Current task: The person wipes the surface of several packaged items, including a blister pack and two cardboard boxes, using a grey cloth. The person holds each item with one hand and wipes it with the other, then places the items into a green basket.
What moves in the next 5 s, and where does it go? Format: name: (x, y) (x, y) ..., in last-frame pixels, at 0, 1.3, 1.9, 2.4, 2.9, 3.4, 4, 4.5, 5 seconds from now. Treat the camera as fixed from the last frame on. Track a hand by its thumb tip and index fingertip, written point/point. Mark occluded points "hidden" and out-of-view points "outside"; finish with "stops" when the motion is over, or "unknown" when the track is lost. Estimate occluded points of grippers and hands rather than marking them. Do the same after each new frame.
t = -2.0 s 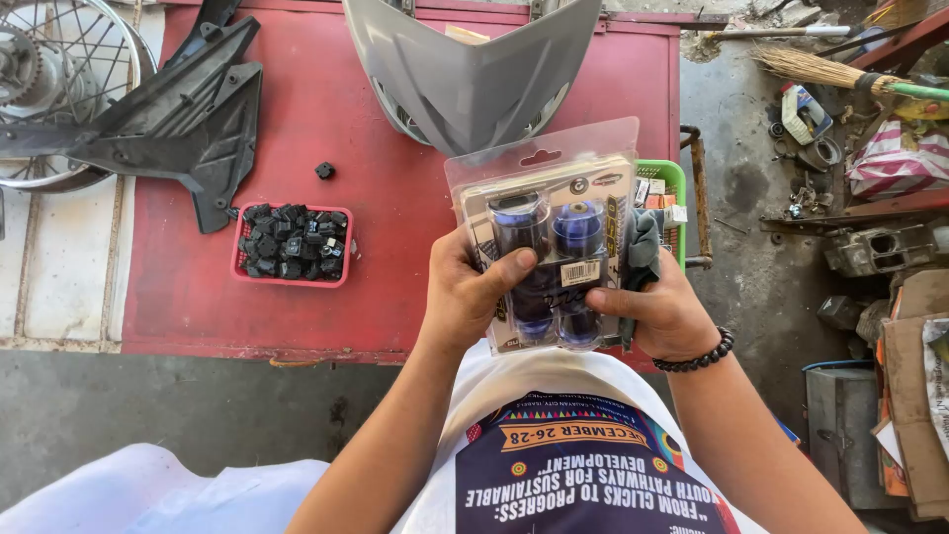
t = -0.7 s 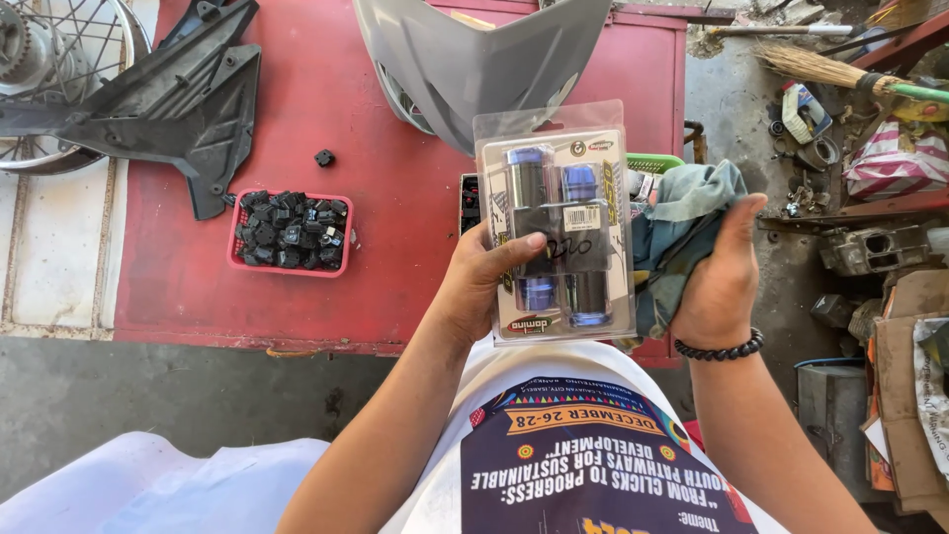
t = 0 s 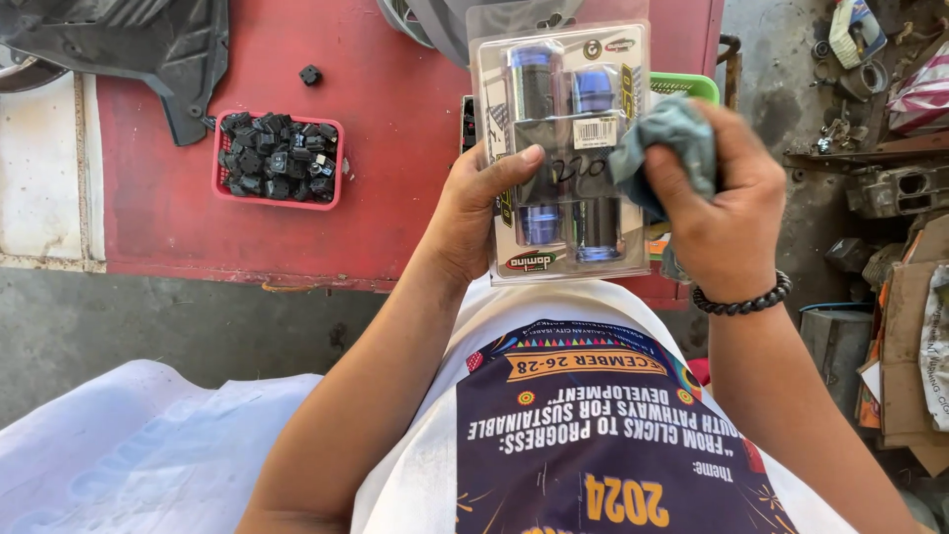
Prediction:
clear blister pack of blue-and-black handlebar grips: (560, 148) (518, 115) (517, 134) (489, 122) (506, 140) (501, 121) (507, 135) (523, 136) (544, 142)
grey cloth: (663, 153) (676, 205) (587, 240) (563, 228) (551, 244) (630, 248) (644, 220) (650, 219) (663, 233)
left hand: (527, 159)/(545, 140) (488, 124)/(502, 110) (480, 137)/(484, 128) (496, 122)/(476, 111) (500, 130)/(487, 129) (481, 116)/(480, 122) (478, 151)/(497, 125) (498, 151)/(514, 126) (511, 151)/(533, 134)
right hand: (645, 151)/(668, 110) (642, 187)/(670, 175) (566, 244)/(567, 224) (564, 248)/(556, 208) (555, 265)/(564, 250) (629, 232)/(624, 204) (645, 240)/(622, 203) (650, 234)/(628, 195) (658, 244)/(635, 205)

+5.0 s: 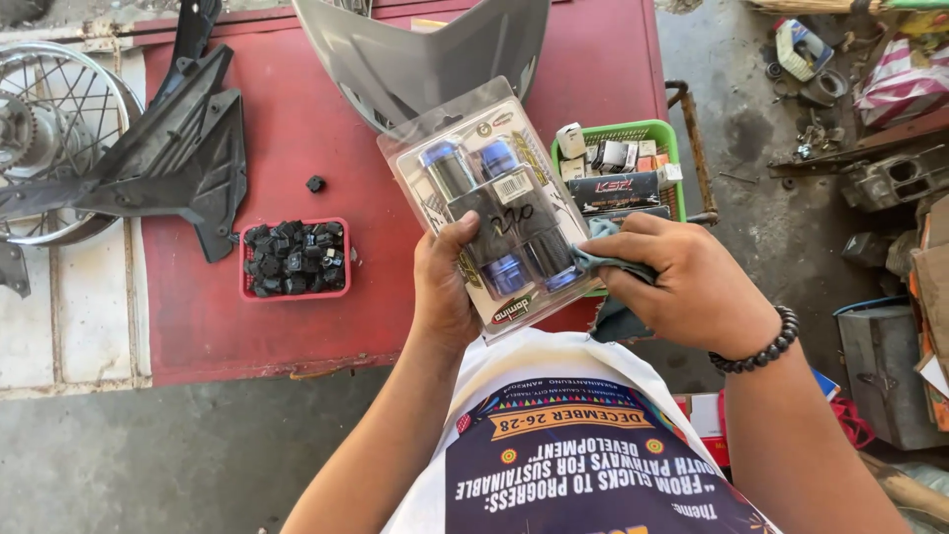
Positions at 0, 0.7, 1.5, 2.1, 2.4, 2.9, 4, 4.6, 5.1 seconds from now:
clear blister pack of blue-and-black handlebar grips: (494, 212) (561, 248) (545, 245) (563, 245) (492, 218) (486, 223) (513, 288) (503, 292) (471, 260)
grey cloth: (615, 270) (642, 234) (631, 252) (646, 218) (623, 291) (586, 239) (597, 263) (600, 313) (563, 277)
left hand: (465, 226)/(486, 206) (529, 254)/(540, 243) (522, 246)/(524, 240) (531, 250)/(539, 238) (447, 239)/(482, 212) (449, 246)/(471, 229) (467, 301)/(485, 273) (465, 301)/(472, 286) (435, 265)/(448, 256)
right hand: (613, 280)/(585, 250) (627, 254)/(618, 203) (607, 260)/(602, 235) (613, 221)/(612, 198) (635, 284)/(614, 246) (584, 221)/(575, 173) (576, 221)/(558, 180) (571, 288)/(558, 253) (544, 235)/(529, 211)

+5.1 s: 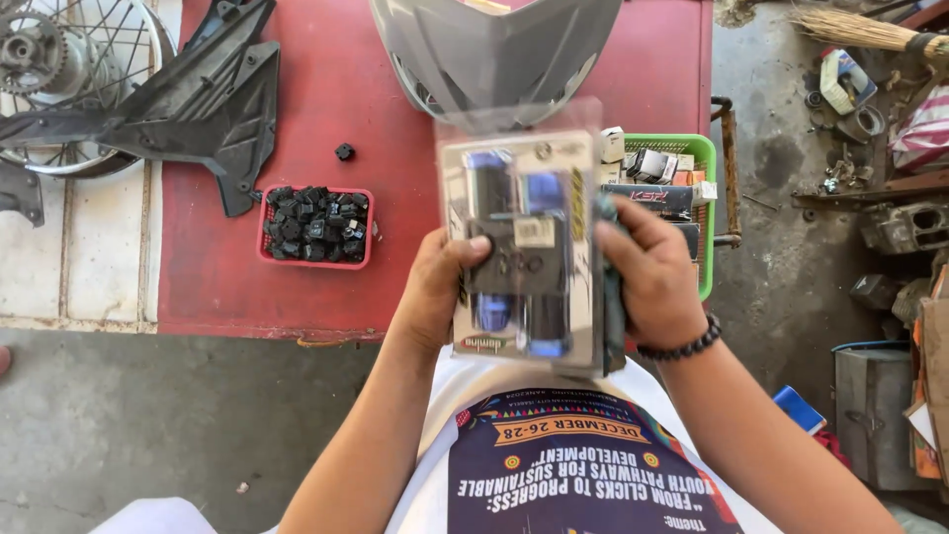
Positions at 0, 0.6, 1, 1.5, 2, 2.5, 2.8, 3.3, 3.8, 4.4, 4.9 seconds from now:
clear blister pack of blue-and-black handlebar grips: (520, 245) (536, 272) (553, 296) (582, 302) (584, 301) (590, 303) (589, 307) (610, 317) (578, 312) (569, 311) (568, 311)
grey cloth: (611, 274) (657, 191) (617, 165) (599, 137) (632, 151) (660, 155) (679, 157) (653, 192) (701, 153) (695, 99) (654, 174)
left hand: (486, 244)/(496, 238) (497, 284)/(512, 266) (510, 308)/(527, 288) (552, 312)/(557, 301) (557, 310)/(563, 296) (565, 315)/(567, 304) (566, 315)/(563, 307) (601, 322)/(595, 304) (562, 324)/(553, 318) (551, 327)/(540, 325) (552, 322)/(546, 313)
right hand: (599, 230)/(585, 205) (647, 155)/(630, 141) (616, 194)/(591, 161) (577, 158)/(555, 121) (630, 152)/(587, 125) (637, 173)/(601, 149) (639, 180)/(599, 160) (602, 235)/(581, 222) (636, 135)/(612, 118) (662, 74)/(626, 38) (622, 164)/(583, 160)

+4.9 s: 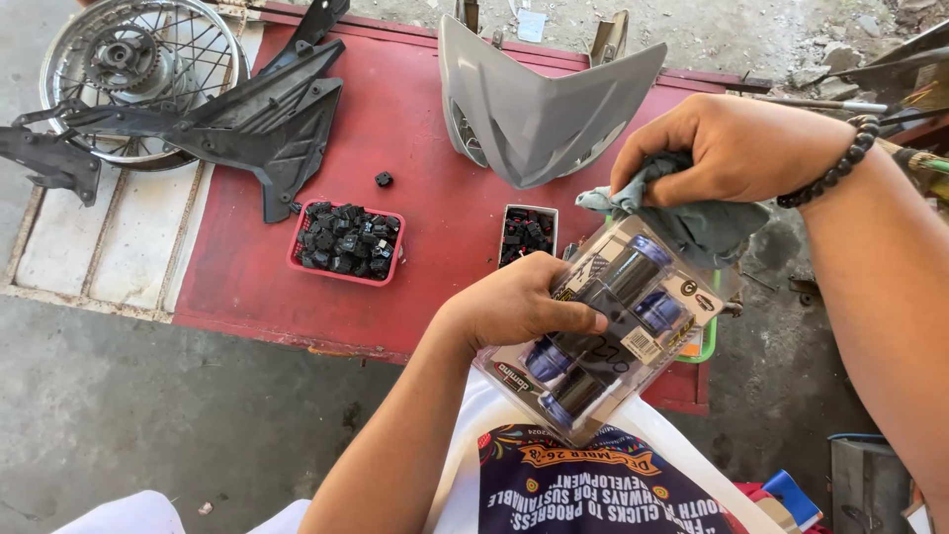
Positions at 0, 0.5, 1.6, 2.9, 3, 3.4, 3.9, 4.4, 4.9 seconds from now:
clear blister pack of blue-and-black handlebar grips: (605, 320) (614, 320) (596, 282) (521, 254) (528, 254) (537, 258) (533, 255) (556, 269) (537, 269)
grey cloth: (690, 211) (693, 221) (723, 270) (647, 283) (628, 302) (642, 286) (636, 318) (631, 275) (636, 315)
left hand: (591, 327)/(581, 323) (574, 322)/(604, 281) (491, 233)/(530, 234) (504, 264)/(488, 234) (522, 261)/(497, 237) (534, 268)/(507, 239) (529, 261)/(504, 234) (547, 271)/(524, 240) (519, 266)/(507, 234)
right hand: (662, 199)/(627, 194) (675, 205)/(639, 199) (692, 245)/(687, 215) (665, 246)/(659, 218) (604, 292)/(601, 245) (639, 236)/(632, 220) (615, 290)/(602, 261) (630, 230)/(621, 209) (618, 269)/(592, 245)

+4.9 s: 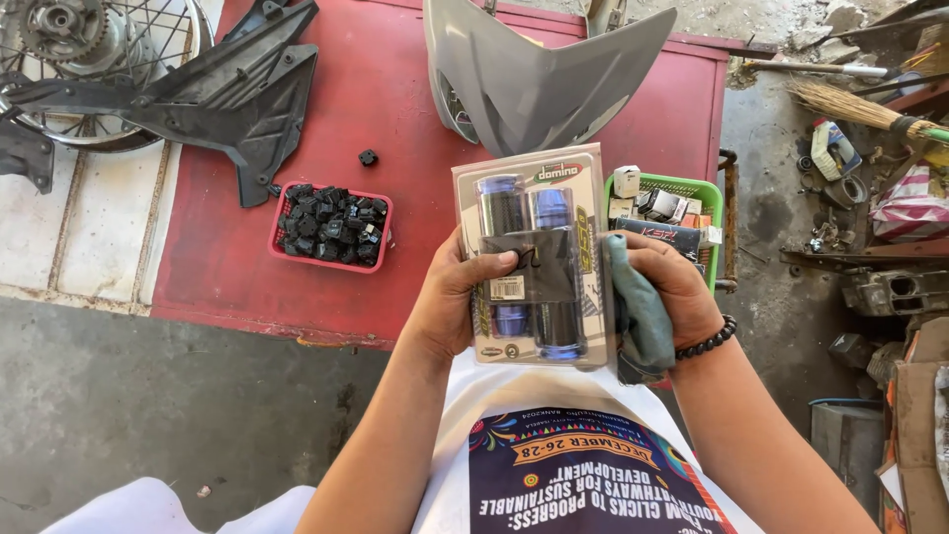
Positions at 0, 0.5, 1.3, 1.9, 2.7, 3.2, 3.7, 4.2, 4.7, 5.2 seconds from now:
clear blister pack of blue-and-black handlebar grips: (535, 261) (545, 284) (540, 284) (537, 290) (551, 288) (534, 279) (543, 282) (544, 287) (547, 279) (570, 253)
grey cloth: (639, 309) (639, 252) (647, 291) (635, 271) (638, 247) (633, 265) (622, 298) (612, 331) (563, 374) (653, 263)
left hand: (516, 259)/(502, 222) (525, 282)/(519, 239) (524, 285)/(518, 244) (515, 284)/(512, 247) (536, 290)/(531, 244) (518, 275)/(511, 244) (535, 286)/(517, 250) (533, 297)/(510, 260) (522, 289)/(510, 280) (549, 261)/(537, 253)
right hand: (622, 260)/(593, 233) (647, 188)/(629, 169) (623, 243)/(614, 227) (628, 210)/(618, 191) (646, 190)/(629, 196) (661, 218)/(641, 204) (570, 298)/(566, 271) (576, 294)/(570, 275) (566, 322)/(566, 290) (693, 230)/(638, 233)

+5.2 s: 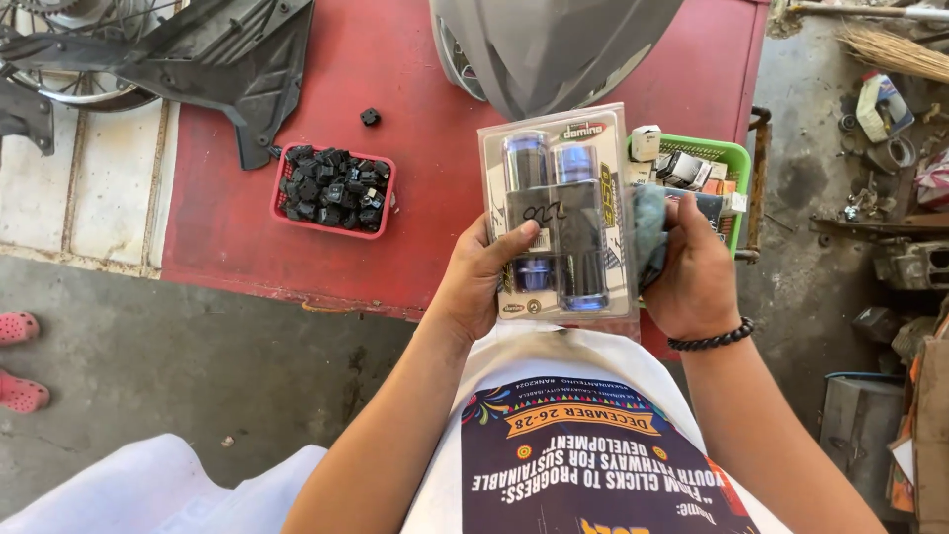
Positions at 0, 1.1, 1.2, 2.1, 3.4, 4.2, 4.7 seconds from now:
grey cloth: (648, 230) (638, 269) (642, 259) (634, 273) (641, 279) (621, 278) (638, 279)
left hand: (535, 227)/(525, 218) (539, 213)/(526, 203) (542, 216)/(526, 208) (519, 215)/(515, 205) (529, 209)/(523, 202) (521, 213)/(510, 204) (528, 217)/(523, 203)
right hand: (693, 193)/(634, 197) (638, 232)/(624, 214) (645, 222)/(633, 202) (632, 231)/(613, 224) (638, 237)/(624, 239) (625, 242)/(605, 233) (638, 240)/(614, 234)

